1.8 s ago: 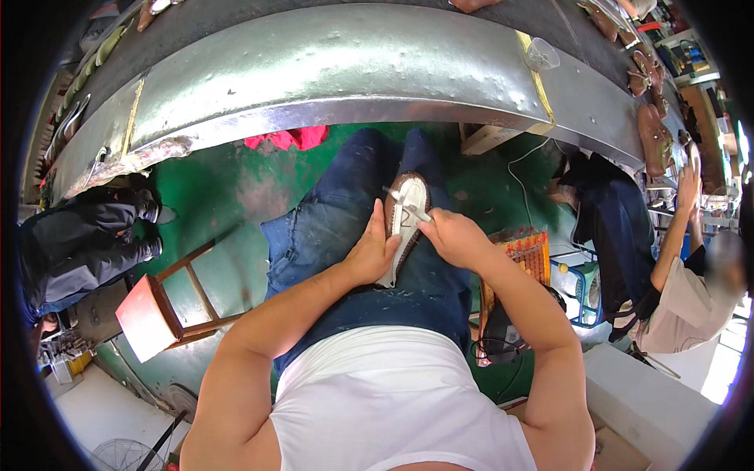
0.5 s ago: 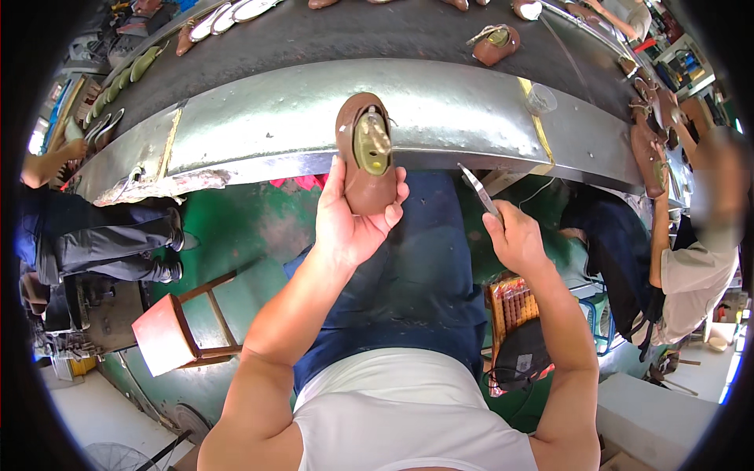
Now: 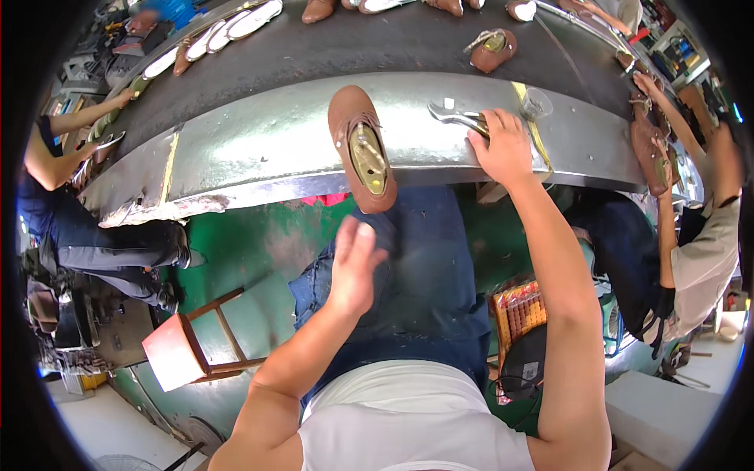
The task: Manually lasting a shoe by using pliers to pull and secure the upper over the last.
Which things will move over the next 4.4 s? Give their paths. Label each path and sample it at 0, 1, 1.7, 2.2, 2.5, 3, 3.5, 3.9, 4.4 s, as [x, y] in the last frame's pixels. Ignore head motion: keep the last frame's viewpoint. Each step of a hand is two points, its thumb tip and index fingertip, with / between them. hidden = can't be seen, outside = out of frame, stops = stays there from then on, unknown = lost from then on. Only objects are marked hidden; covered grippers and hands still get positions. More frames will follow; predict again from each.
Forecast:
brown leather shoe on a last: [362, 148] [457, 38] [472, 43] stops
metal lasting pliers: [462, 119] [467, 127] [468, 148] [466, 146] [466, 135] [462, 134] [462, 242] [443, 245] [456, 253]
brown leather shoe on a last: hidden outside outside [371, 1] [311, 70] [280, 129] [393, 295] [395, 297] [402, 268]
brown leather shoe on a last: [318, 9] [318, 9] outside outside [281, 60] [238, 132] stops
left hand: [361, 225]/[348, 210] [436, 60]/[432, 38] [338, 16]/outside [357, 4]/[337, 2] [265, 82]/[249, 98] [302, 114]/[274, 88] [406, 294]/[401, 254] [397, 271]/[397, 270] [406, 249]/[390, 211]
right hand: [473, 132]/[487, 113] [481, 148]/[493, 122] [486, 167]/[499, 141] [483, 165]/[495, 137] [482, 154]/[493, 127] [471, 159]/[492, 132] [437, 275]/[449, 263] [429, 278]/[439, 262] [452, 285]/[452, 273]

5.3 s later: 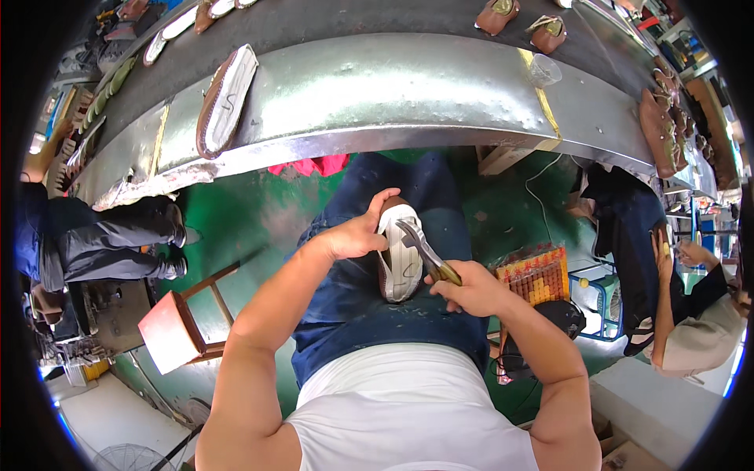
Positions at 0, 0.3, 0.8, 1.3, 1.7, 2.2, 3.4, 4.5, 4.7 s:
metal lasting pliers: [426, 251] [427, 252] [424, 243] [474, 194] [427, 240] [418, 230] [436, 225] [433, 271] [431, 268]
brown leather shoe on a last: [399, 250] [404, 250] [403, 251] [397, 250] [401, 250] [398, 252] [407, 254] [420, 252] [419, 253]
left hand: [387, 245]/[397, 189] [390, 246]/[404, 192] [386, 243]/[401, 190] [388, 241]/[395, 198] [393, 213]/[392, 192] [389, 215]/[388, 196] [409, 225]/[411, 208] [408, 291]/[392, 243] [402, 269]/[399, 245]
right hand: [437, 288]/[430, 282] [436, 284]/[430, 281] [420, 269]/[420, 270] [464, 221]/[458, 221] [422, 274]/[416, 270] [425, 252]/[434, 253] [438, 243]/[450, 259] [459, 288]/[450, 260] [464, 284]/[458, 266]

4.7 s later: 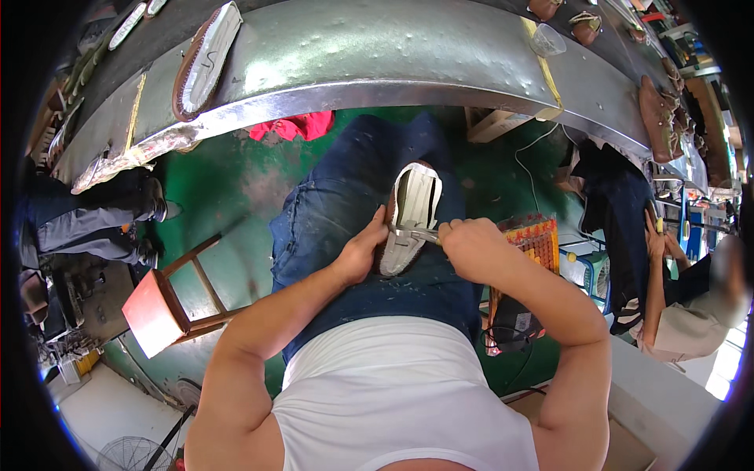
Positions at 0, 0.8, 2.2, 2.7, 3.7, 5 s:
metal lasting pliers: [422, 234] [434, 216] [448, 204] [445, 200] [470, 188] [480, 236]
brown leather shoe on a last: [409, 219] [407, 208] [404, 211] [404, 213] [401, 201] [323, 208]
left hand: [391, 234]/[388, 210] [393, 225]/[393, 193] [374, 251]/[372, 195] [373, 254]/[379, 200] [373, 224]/[379, 179] [276, 130]/[311, 140]
right hand: [456, 252]/[450, 233] [453, 233]/[455, 220] [479, 222]/[471, 190] [482, 210]/[469, 178] [472, 223]/[472, 224] [490, 256]/[491, 246]

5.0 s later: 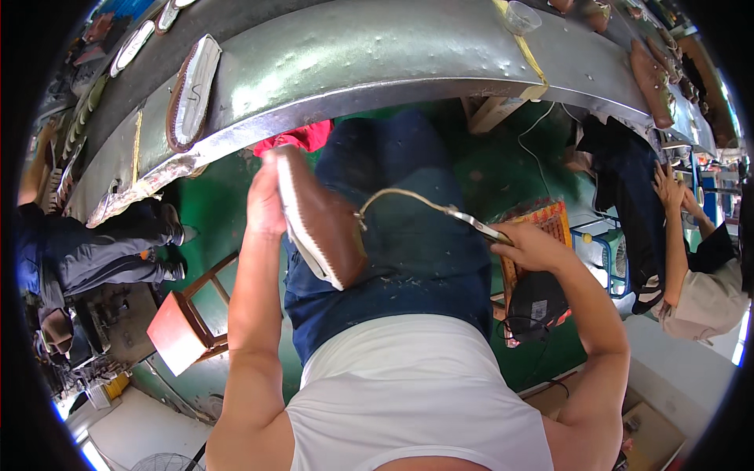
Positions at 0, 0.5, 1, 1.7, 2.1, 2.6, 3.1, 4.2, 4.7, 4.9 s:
metal lasting pliers: [481, 227] [462, 229] [425, 242] [418, 222] [428, 218] [409, 192] [439, 144] [452, 38] [452, 111] [421, 204]
brown leather shoe on a last: [319, 219] [393, 228] [405, 228] [399, 213] [401, 212] [401, 214] [383, 210] outside stops
brown leather shoe on a last: [192, 93] [192, 93] [192, 93] [192, 93] [192, 93] [192, 93] [192, 93] [183, 120] [368, 223] [374, 221]
left hand: [265, 153]/[299, 157] [378, 243]/[373, 234] [385, 237]/[385, 238] [388, 221]/[381, 197] [392, 223]/[387, 188] [397, 224]/[370, 197] [367, 235]/[364, 203] [193, 62]/[190, 78] [360, 203]/[353, 165] [365, 198]/[357, 160]
right hand: [493, 246]/[493, 236] [466, 257]/[461, 247] [446, 267]/[453, 267] [438, 228]/[442, 217] [443, 243]/[437, 243] [420, 209]/[434, 216] [457, 176]/[465, 156] [467, 51]/[479, 33] [463, 139]/[471, 110] [433, 240]/[431, 234]

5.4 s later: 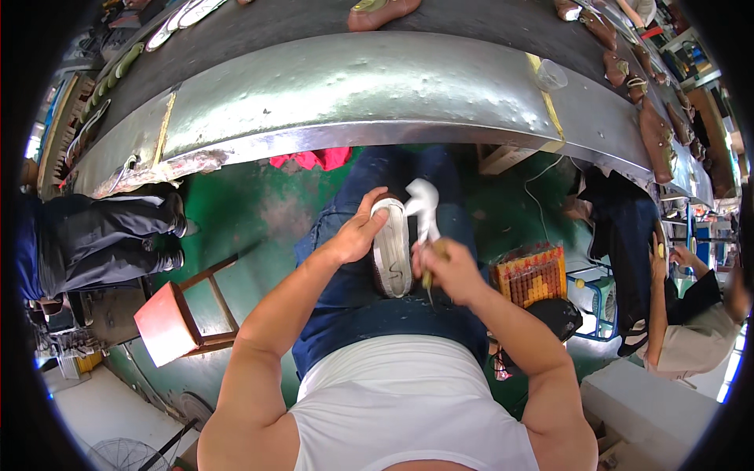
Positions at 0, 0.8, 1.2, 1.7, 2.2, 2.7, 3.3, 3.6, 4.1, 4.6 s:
metal lasting pliers: [426, 224] [413, 221] [459, 241] [423, 218] [397, 221] [401, 224] [460, 184] [473, 176] [435, 262] [423, 264]
brown leather shoe on a last: [391, 246] [397, 245] [400, 227] [407, 265] [408, 258] [411, 250] [418, 228] [422, 227] [416, 256] [410, 251]
left hand: [386, 210]/[384, 189] [389, 208]/[389, 189] [394, 225]/[391, 181] [397, 286]/[391, 242] [401, 276]/[389, 229] [386, 247]/[393, 222] [403, 220]/[401, 202] [409, 207]/[411, 203] [413, 276]/[400, 237] [388, 231]/[398, 231]
right hand: [422, 251]/[418, 254] [426, 248]/[431, 244] [458, 260]/[457, 239] [412, 242]/[410, 228] [408, 276]/[410, 225] [424, 256]/[423, 210] [434, 215]/[443, 200] [452, 210]/[453, 193] [457, 283]/[451, 256] [437, 284]/[440, 269]

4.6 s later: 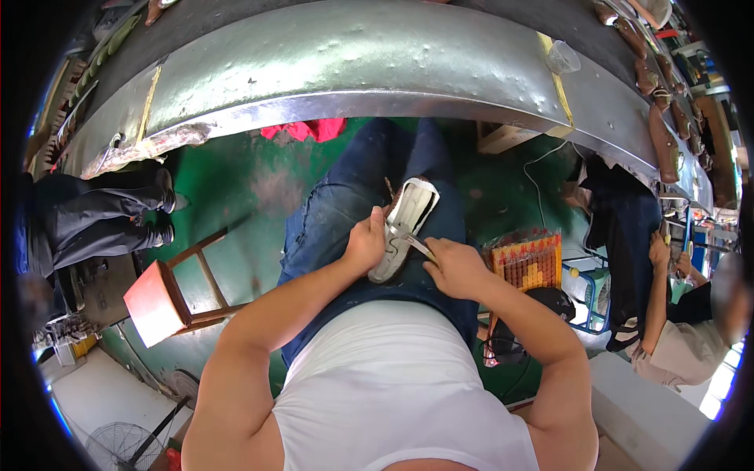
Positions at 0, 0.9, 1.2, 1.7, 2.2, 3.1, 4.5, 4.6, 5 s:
metal lasting pliers: [415, 244] [452, 208] [443, 208] [472, 214] [451, 231] [439, 254] [441, 231] [441, 233] [458, 213]
brown leather shoe on a last: [402, 230] [408, 227] [411, 231] [402, 200] [408, 231] [413, 231] [414, 224] [416, 224] [419, 222]
left hand: [379, 208]/[390, 208] [412, 239]/[416, 201] [403, 254]/[385, 214] [377, 230]/[364, 190] [402, 241]/[397, 196] [391, 246]/[387, 243] [403, 238]/[395, 197] [405, 237]/[408, 200] [408, 234]/[418, 204]
right hand: [429, 266]/[433, 250] [450, 234]/[457, 234] [451, 233]/[451, 230] [471, 232]/[462, 239] [453, 264]/[456, 251] [450, 277]/[452, 266] [446, 252]/[449, 258] [446, 253]/[448, 258] [458, 231]/[455, 240]

